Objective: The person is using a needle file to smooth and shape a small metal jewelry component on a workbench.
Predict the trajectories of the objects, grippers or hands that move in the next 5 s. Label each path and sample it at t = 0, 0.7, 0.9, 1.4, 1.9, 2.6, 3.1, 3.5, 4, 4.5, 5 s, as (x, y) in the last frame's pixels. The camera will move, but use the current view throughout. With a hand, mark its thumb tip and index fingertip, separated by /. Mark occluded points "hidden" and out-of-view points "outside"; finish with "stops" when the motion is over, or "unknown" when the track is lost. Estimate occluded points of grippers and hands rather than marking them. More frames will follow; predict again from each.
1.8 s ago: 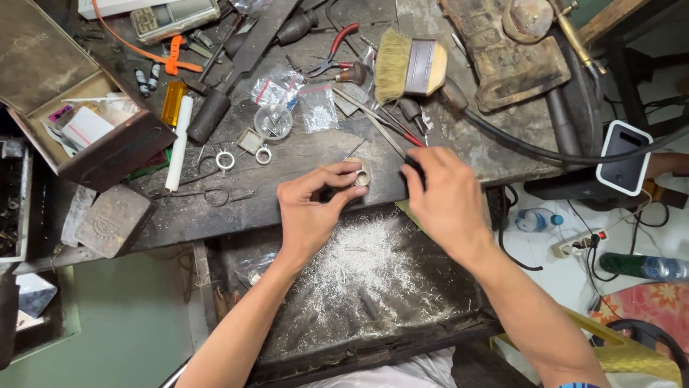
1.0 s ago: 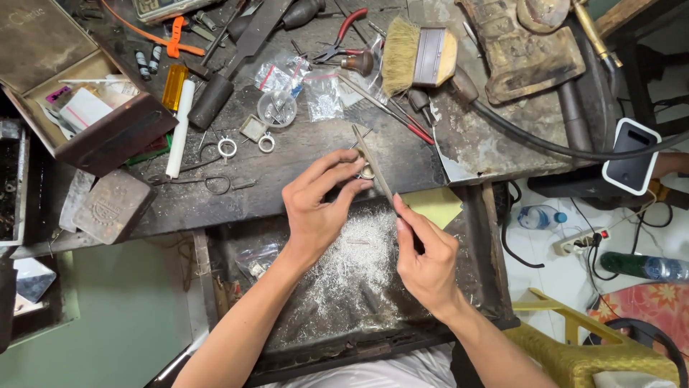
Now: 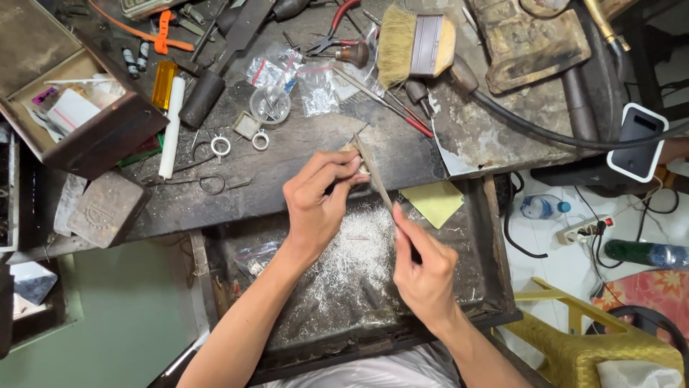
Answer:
metal hand file with dark handle: (384, 196) (374, 175) (376, 179) (369, 160) (380, 189) (376, 175) (386, 198) (388, 201) (378, 181) (368, 164) (387, 199)
right hand: (401, 233)/(391, 214) (393, 216)/(382, 197) (395, 217)/(384, 197) (391, 199)/(379, 181) (397, 222)/(387, 202) (396, 216)/(387, 196) (400, 236)/(401, 211) (400, 236)/(401, 212) (392, 217)/(390, 194) (393, 198)/(382, 177) (404, 229)/(393, 209)

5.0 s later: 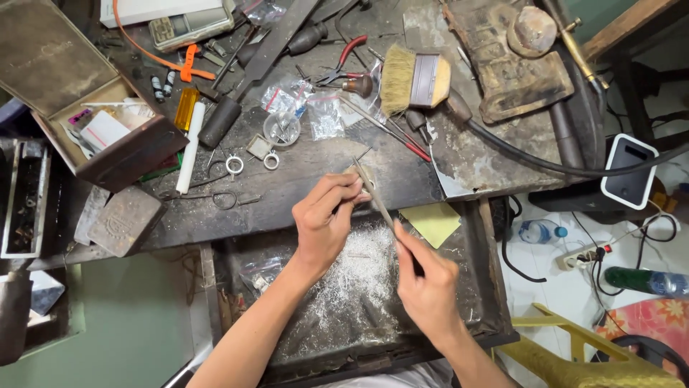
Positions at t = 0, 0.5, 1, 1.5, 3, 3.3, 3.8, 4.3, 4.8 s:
metal hand file with dark handle: (386, 216) (385, 206) (371, 179) (373, 193) (374, 186) (368, 168) (375, 193) (366, 165) (376, 190)
right hand: (401, 244)/(392, 225) (395, 238)/(394, 215) (387, 213)/(385, 191) (393, 226)/(381, 206) (389, 218)/(379, 199) (389, 202)/(377, 185) (394, 221)/(382, 204) (387, 197)/(377, 180) (391, 217)/(380, 201)

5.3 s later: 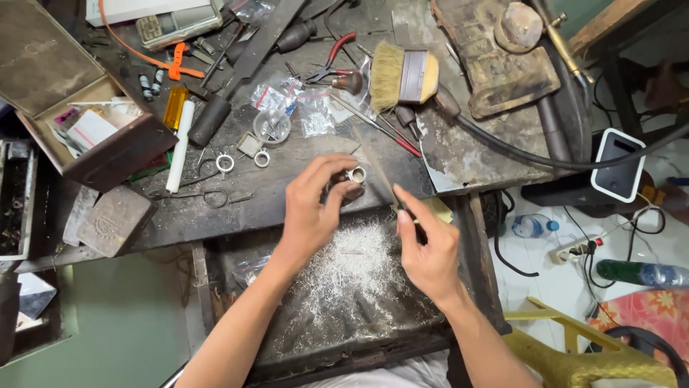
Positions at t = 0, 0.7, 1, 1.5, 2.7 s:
metal hand file with dark handle: (388, 185) (383, 197) (368, 170) (371, 179) (369, 184)
left hand: (356, 179)/(357, 166) (356, 171)/(369, 156) (360, 170)/(371, 158) (357, 171)/(369, 157) (359, 171)/(369, 163)
right hand: (403, 217)/(393, 190) (409, 229)/(395, 210) (395, 203)/(382, 184) (394, 215)/(383, 196) (390, 218)/(377, 200)

